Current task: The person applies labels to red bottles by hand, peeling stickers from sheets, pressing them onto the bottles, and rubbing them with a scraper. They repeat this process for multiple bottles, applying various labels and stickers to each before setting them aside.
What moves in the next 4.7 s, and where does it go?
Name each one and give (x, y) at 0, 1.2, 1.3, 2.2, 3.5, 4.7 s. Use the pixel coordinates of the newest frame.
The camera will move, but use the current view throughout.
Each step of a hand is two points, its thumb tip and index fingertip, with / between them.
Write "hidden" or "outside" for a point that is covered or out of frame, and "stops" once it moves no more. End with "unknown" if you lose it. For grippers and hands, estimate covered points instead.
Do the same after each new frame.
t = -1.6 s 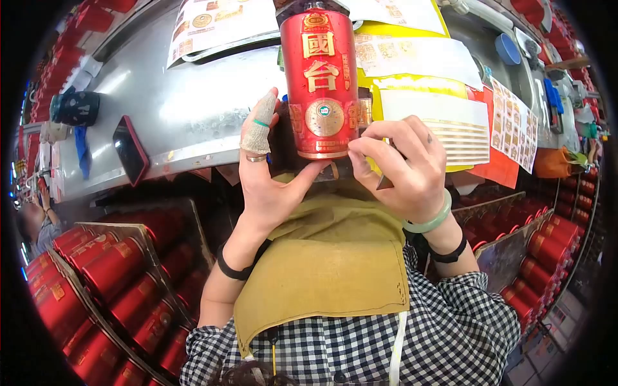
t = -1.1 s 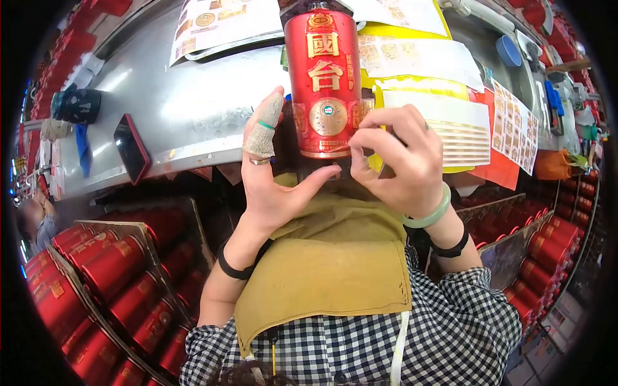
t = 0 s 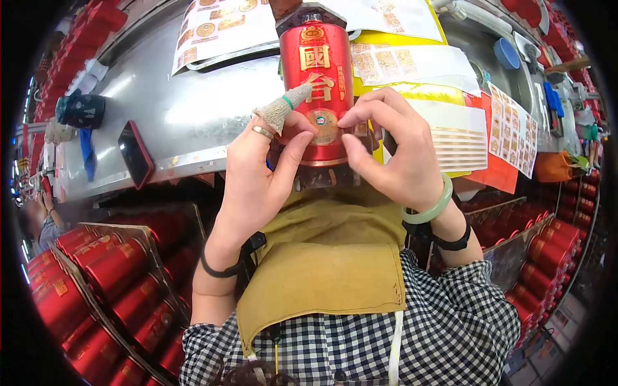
left hand: (304, 137)/(305, 98) (315, 150)/(311, 109) (313, 148)/(309, 105) (305, 140)/(302, 89) (279, 125)/(292, 94) (297, 170)/(296, 128)
right hand: (353, 139)/(350, 124) (351, 145)/(352, 134) (351, 146)/(352, 136) (374, 119)/(374, 112) (348, 158)/(323, 143) (353, 159)/(347, 153)

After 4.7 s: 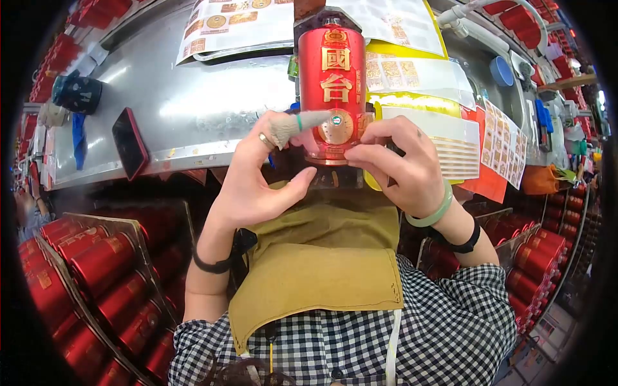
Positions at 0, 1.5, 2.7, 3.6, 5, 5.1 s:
small black scraper: hidden (392, 145) (388, 144) (396, 143) (395, 126) (394, 128)
left hand: (308, 168)/(313, 126) (309, 138)/(296, 89) (318, 155)/(293, 96) (326, 159)/(322, 140) (345, 162)/(310, 96) (340, 154)/(298, 87)
right hand: (363, 160)/(360, 153) (354, 147)/(363, 137) (349, 147)/(364, 137) (366, 134)/(363, 136) (357, 127)/(364, 113) (355, 131)/(359, 113)

